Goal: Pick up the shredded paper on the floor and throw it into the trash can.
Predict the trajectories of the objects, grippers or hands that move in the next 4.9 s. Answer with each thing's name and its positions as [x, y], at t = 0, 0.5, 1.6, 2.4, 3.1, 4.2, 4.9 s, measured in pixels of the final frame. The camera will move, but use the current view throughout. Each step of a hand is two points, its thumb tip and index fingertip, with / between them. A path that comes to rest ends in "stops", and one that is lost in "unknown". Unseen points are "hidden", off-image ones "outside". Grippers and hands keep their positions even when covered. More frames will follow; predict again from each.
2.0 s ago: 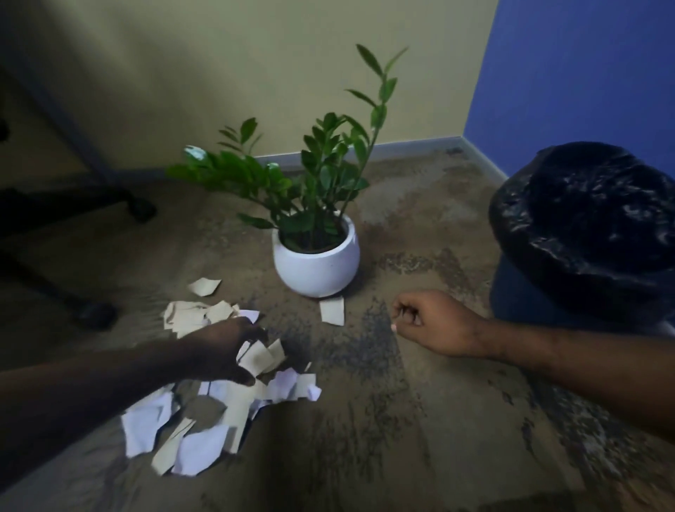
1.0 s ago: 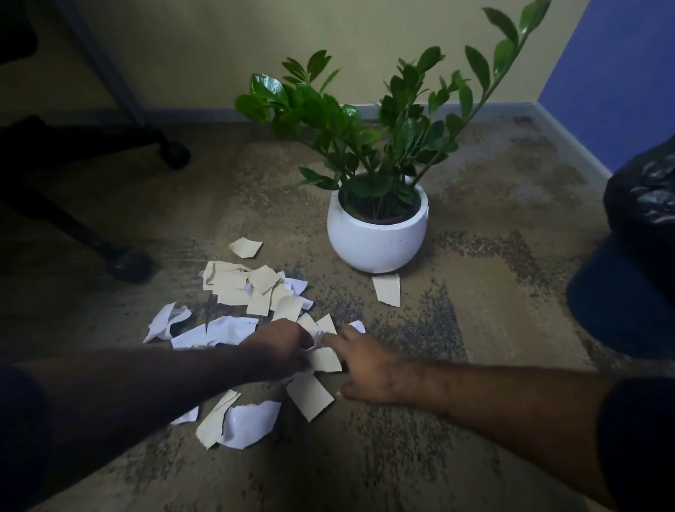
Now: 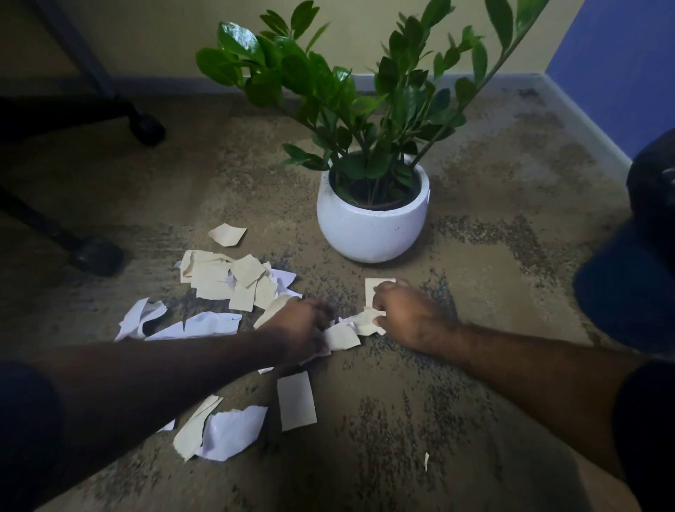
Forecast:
bunch of beige and white paper scraps: [335, 338] [360, 336] outside outside hidden hidden hidden
crumpled bunch of beige paper scraps: [371, 319] [394, 317] outside outside hidden hidden hidden
flat beige paper pieces: [296, 400] [296, 400] [296, 400] [296, 400] [296, 400] [301, 416] [309, 348]
left hand: [326, 344]/[327, 331] [345, 338]/[349, 327] outside outside [644, 256]/[666, 245] [300, 411]/[356, 382] [313, 359]/[311, 351]
right hand: [375, 317]/[374, 307] [397, 321]/[396, 317] outside outside outside [433, 453]/[424, 451] [368, 343]/[366, 349]

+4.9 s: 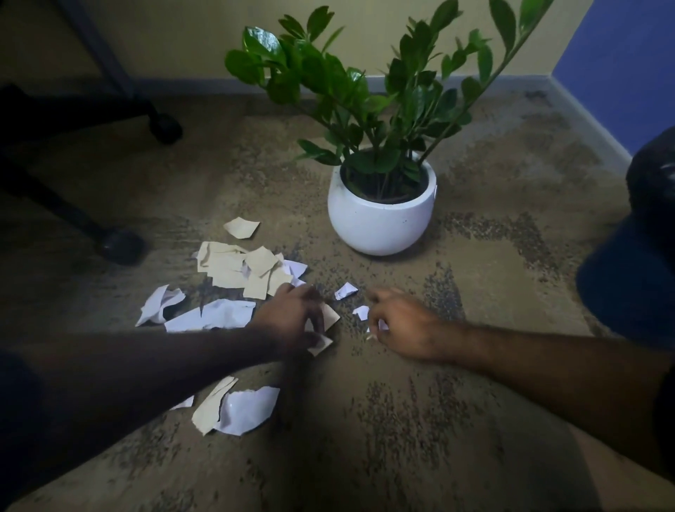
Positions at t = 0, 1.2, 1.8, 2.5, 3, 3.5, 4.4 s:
flat beige paper pieces: [320, 334] [365, 298] [593, 218] outside outside hidden hidden
tiny white paper scraps: [369, 319] [421, 304] [612, 187] hidden hidden hidden hidden
left hand: [324, 343]/[321, 336] [365, 295]/[362, 290] [508, 217]/[499, 219] outside outside outside [232, 337]/[252, 307]
right hand: [376, 330]/[374, 335] [427, 307]/[424, 307] [633, 192]/[635, 190] outside outside outside [409, 310]/[397, 298]

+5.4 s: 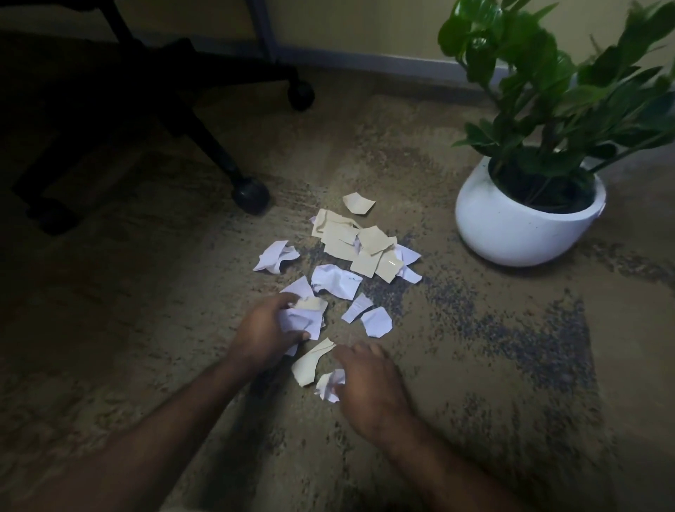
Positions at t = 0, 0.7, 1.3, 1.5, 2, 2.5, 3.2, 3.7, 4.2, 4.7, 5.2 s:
bunch of white paper scraps: [302, 317] [297, 306] [386, 257] [472, 203] outside outside outside hidden hidden hidden hidden
large white paper scrap with smaller bits: [331, 385] [354, 348] [466, 312] [549, 273] outside outside hidden hidden hidden hidden hidden
stack of beige paper scraps: hidden hidden [322, 329] [322, 329] [322, 329] [322, 329] [322, 329] [322, 329] [322, 329] [303, 314] [306, 312]
white paper scrap with writing: [336, 281] [343, 305] [352, 314] stops
left hand: [309, 335]/[297, 299] [302, 308]/[298, 303] [389, 271]/[388, 270] [475, 225]/[462, 224] outside outside outside outside [484, 261]/[499, 248] [295, 324]/[298, 295] [312, 324]/[296, 305]
right hand: [336, 379]/[332, 348] [357, 344]/[355, 332] [462, 306]/[463, 303] [529, 257]/[541, 256] outside outside outside outside [628, 336]/[629, 308] [403, 349]/[400, 326] [359, 318]/[363, 300]

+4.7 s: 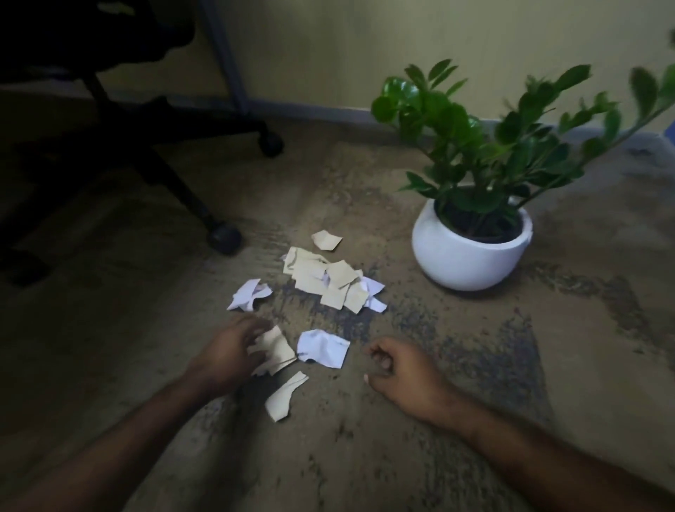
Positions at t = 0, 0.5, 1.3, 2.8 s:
stack of beige paper scraps: [273, 350] [278, 348] [273, 342] [388, 220]
crumpled white paper scrap: [249, 295] [249, 295] [249, 295] [377, 256]
white paper scrap with writing: [323, 348] [321, 346] [294, 376] [436, 314]
left hand: [267, 360]/[269, 332] [284, 360]/[269, 342] [277, 351]/[276, 339] [385, 239]/[383, 229]
right hand: [367, 377]/[363, 354] [328, 350]/[332, 332] [295, 373]/[292, 371] [448, 306]/[445, 299]

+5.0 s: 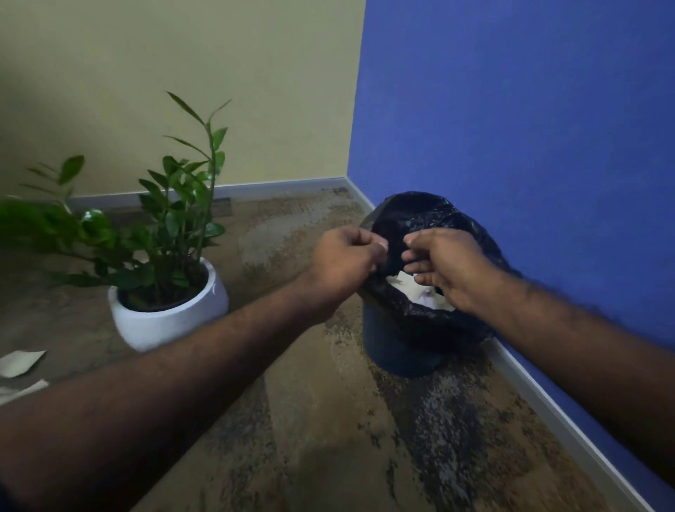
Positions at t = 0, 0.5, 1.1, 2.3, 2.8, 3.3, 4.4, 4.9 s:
handful of beige paper scraps: hidden hidden outside outside [44, 443] [87, 427] [359, 252] [436, 248]
handful of beige paper squares: hidden [56, 417] [56, 417] [125, 405] [120, 426] [198, 405] [434, 221] [446, 292]
left hand: [382, 254]/[389, 254] [189, 305]/[186, 316] outside [29, 403]/[2, 359] [80, 438]/[88, 394] [91, 418]/[127, 399] [376, 217]/[370, 230] [430, 231]/[430, 216]
right hand: [411, 244]/[402, 241] [301, 326]/[294, 330] [115, 414]/[125, 409] [95, 435]/[105, 387] [91, 457]/[73, 430] [188, 422]/[174, 412] [424, 228]/[436, 207] [456, 236]/[465, 214]

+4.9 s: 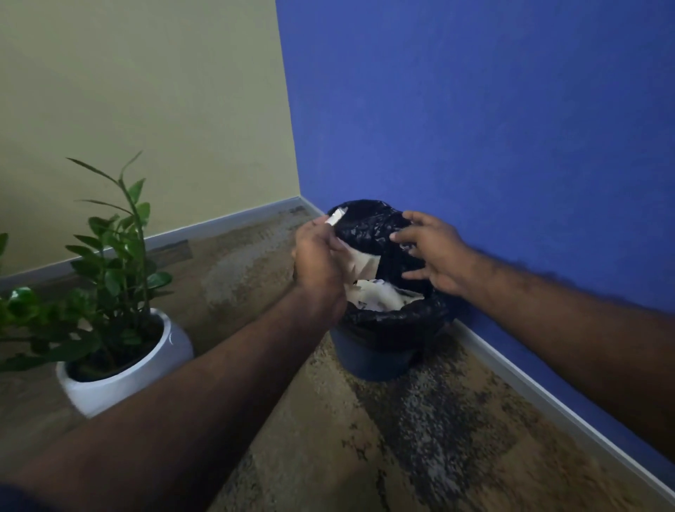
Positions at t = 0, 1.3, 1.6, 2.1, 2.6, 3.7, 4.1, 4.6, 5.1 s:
small bunch of white and beige scraps: outside outside outside outside outside [125, 461] [98, 488] [115, 476] [156, 441]
small bunch of beige and white scraps: [135, 493] [135, 493] [135, 493] [135, 493] [135, 493] [146, 511] [191, 466] [219, 388] [351, 233]
left hand: [352, 241]/[354, 226] [307, 273]/[310, 265] [196, 357]/[203, 348] outside/[74, 499] outside/[85, 482] [117, 468]/[97, 476] [91, 497]/[87, 490] [87, 497]/[99, 485] [147, 454]/[138, 445]
right hand: [388, 238]/[396, 214] [329, 266]/[324, 255] [258, 316]/[253, 314] [201, 411]/[201, 402] [141, 503]/[137, 453] [160, 496]/[148, 504] [198, 462]/[190, 468] [221, 392]/[225, 392] [346, 240]/[350, 231]

